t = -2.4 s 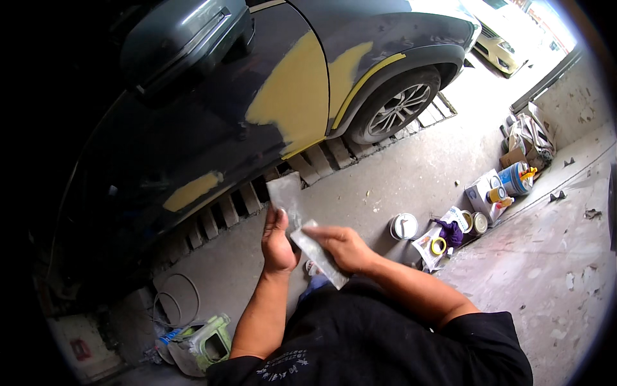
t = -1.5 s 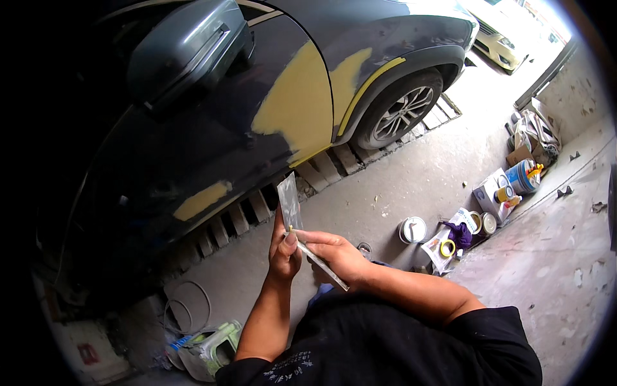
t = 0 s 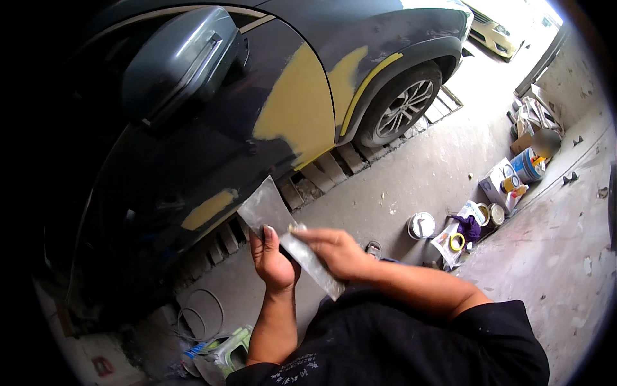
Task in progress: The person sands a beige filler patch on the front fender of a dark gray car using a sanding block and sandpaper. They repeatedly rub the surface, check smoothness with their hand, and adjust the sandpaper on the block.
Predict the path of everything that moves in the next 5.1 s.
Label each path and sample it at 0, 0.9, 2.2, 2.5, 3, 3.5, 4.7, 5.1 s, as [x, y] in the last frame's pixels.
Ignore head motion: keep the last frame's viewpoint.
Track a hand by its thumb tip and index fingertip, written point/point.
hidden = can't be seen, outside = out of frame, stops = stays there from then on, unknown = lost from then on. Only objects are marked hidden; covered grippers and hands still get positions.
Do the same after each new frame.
rectangular metal filler scraper: [267, 211] [252, 212] [276, 224] [289, 196] [281, 224] [283, 221] [267, 221] [272, 217]
rectangular metal filler scraper: [311, 262] [307, 269] [310, 277] [310, 237] [318, 276] [325, 217] [321, 267] [321, 272]
left hand: [265, 229]/[261, 207] [252, 229]/[246, 207] [261, 220]/[288, 203] [284, 227]/[295, 214] [269, 216]/[287, 215] [286, 218]/[260, 202] [241, 227]/[266, 197] [262, 229]/[269, 202]
right hand: [309, 245]/[293, 233] [304, 249]/[290, 238] [305, 271]/[287, 260] [300, 215]/[287, 209] [312, 263]/[297, 254] [319, 202]/[310, 187] [320, 259]/[307, 242] [316, 259]/[302, 247]

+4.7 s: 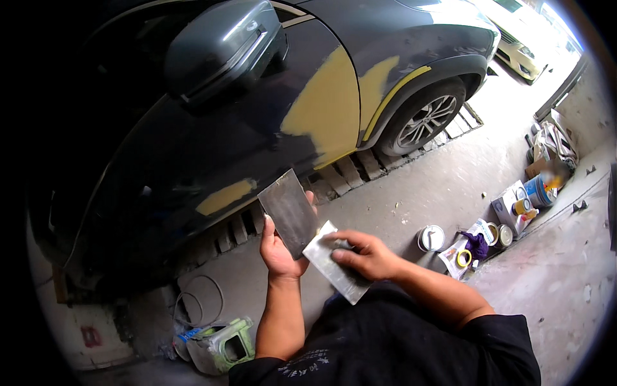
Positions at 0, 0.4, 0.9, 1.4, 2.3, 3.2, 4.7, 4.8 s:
rectangular metal filler scraper: [290, 212] [296, 209] [334, 250] [325, 262] [329, 259] [318, 229] [305, 245] [302, 219]
rectangular metal filler scraper: [336, 263] [336, 268] [350, 206] [339, 222] [334, 210] [345, 244] [324, 241] [327, 265]
left hand: [264, 215]/[291, 189] [285, 219]/[294, 194] [328, 244]/[336, 226] [326, 242]/[335, 232] [325, 252]/[325, 258] [307, 233]/[314, 216] [295, 225]/[313, 213] [290, 217]/[304, 209]
right hand: [336, 255]/[326, 237] [333, 254]/[321, 242] [351, 203]/[337, 186] [343, 221]/[336, 192] [345, 231]/[346, 223] [338, 238]/[339, 227] [319, 226]/[307, 215] [320, 250]/[307, 239]

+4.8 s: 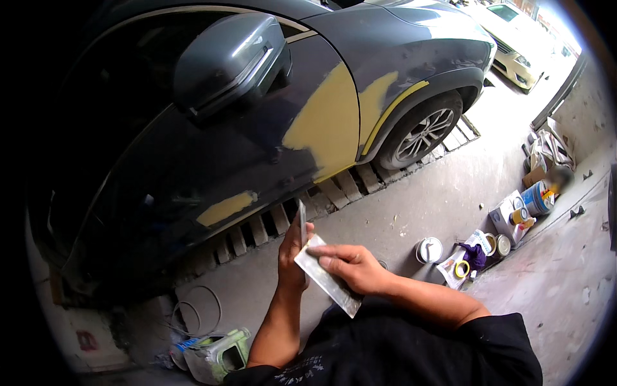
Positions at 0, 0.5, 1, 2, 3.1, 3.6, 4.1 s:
rectangular metal filler scraper: [304, 232] [303, 245] [310, 260] [309, 250] [304, 246] [306, 229] [324, 267]
rectangular metal filler scraper: [329, 276] [340, 258] [345, 244] [326, 263] [324, 248] [324, 262] [340, 222]
left hand: [293, 230]/[306, 222] [282, 244]/[307, 221] [305, 257]/[317, 243] [302, 243]/[314, 227] [279, 236]/[303, 217] [283, 231]/[307, 215] [319, 267]/[331, 256]
right hand: [322, 261]/[309, 251] [340, 256]/[324, 243] [344, 235]/[328, 224] [321, 241]/[312, 228] [322, 231]/[313, 220] [321, 245]/[312, 235] [342, 214]/[332, 197]

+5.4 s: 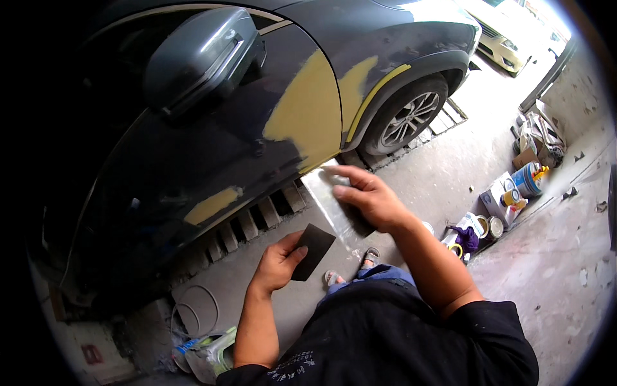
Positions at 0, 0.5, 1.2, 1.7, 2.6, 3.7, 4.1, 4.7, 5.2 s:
rectangular metal filler scraper: [311, 251] [303, 253] [316, 241] [321, 224] [331, 217] [346, 213] [316, 204] [327, 218] [345, 240]
rectangular metal filler scraper: [337, 205] [323, 234] [334, 229] [373, 216] [363, 223] [375, 221] [351, 237] [356, 240] [367, 220]
left hand: [306, 249]/[309, 232] [299, 248]/[302, 239] [313, 235]/[303, 228] [317, 221]/[307, 212] [330, 210]/[318, 203] [347, 210]/[338, 198] [315, 200]/[304, 192] [327, 212]/[319, 201] [343, 232]/[341, 224]
right hand: [336, 192]/[323, 176] [322, 237]/[327, 234] [351, 237]/[335, 216] [383, 221]/[381, 205] [372, 238]/[362, 214] [372, 202]/[369, 198] [352, 237]/[355, 236] [352, 242]/[356, 242] [369, 212]/[373, 222]

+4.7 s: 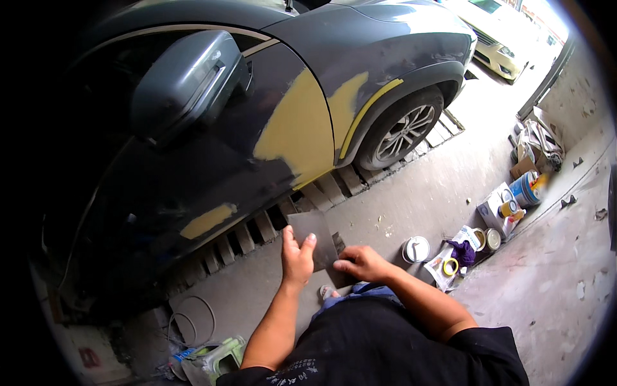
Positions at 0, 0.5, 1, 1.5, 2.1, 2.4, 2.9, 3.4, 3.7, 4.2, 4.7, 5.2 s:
rectangular metal filler scraper: [312, 240] [330, 262] [322, 272] [333, 273] [313, 283] [278, 287] [243, 283] [236, 260] [234, 243] [200, 250] [202, 303] [196, 314]
rectangular metal filler scraper: [341, 262] [353, 242] [352, 265] [363, 253] [337, 258] [306, 253] [269, 263] [253, 254] [235, 250] [210, 267] [212, 318] [199, 328]
left hand: [312, 235]/[304, 223] [328, 254]/[326, 247] [324, 240]/[323, 240] [342, 245]/[340, 247] [311, 257]/[312, 261] [274, 265]/[278, 272] [235, 262]/[245, 269] [214, 252]/[235, 246] [218, 236]/[238, 233] [202, 249]/[204, 245] [202, 300]/[204, 299] [197, 313]/[200, 309]
right hand: [337, 264]/[342, 263] [355, 234]/[359, 244] [351, 270]/[352, 263] [359, 254]/[361, 252] [333, 253]/[338, 253] [299, 255]/[305, 225] [274, 250]/[257, 249] [256, 252]/[251, 235] [240, 249]/[237, 232] [212, 268]/[214, 251] [204, 321]/[218, 304] [196, 330]/[207, 308]

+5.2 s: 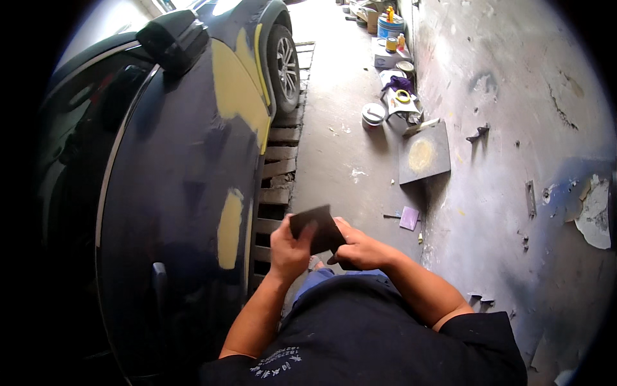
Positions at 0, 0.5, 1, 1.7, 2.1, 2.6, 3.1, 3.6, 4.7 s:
rectangular metal filler scraper: [316, 230] [299, 237] [279, 228] [287, 251] [297, 256] [297, 265] [309, 270] [314, 271] [251, 289]
rectangular metal filler scraper: [336, 256] [322, 259] [325, 232] [334, 216] [333, 235] [335, 260] [344, 254] [355, 228] hidden
left hand: [315, 224]/[313, 219] [301, 234]/[298, 230] [275, 214]/[273, 206] [282, 212]/[293, 224] [310, 228]/[311, 231] [313, 241]/[312, 241] [322, 241]/[320, 244] [315, 238]/[315, 250] [247, 288]/[241, 278]
right hand: [336, 259]/[315, 223] [313, 252]/[296, 234] [319, 254]/[327, 213] [337, 219]/[347, 189] [333, 229]/[336, 215] [329, 255]/[330, 243] [341, 247]/[343, 238] [359, 219]/[363, 217] [283, 305]/[277, 285]

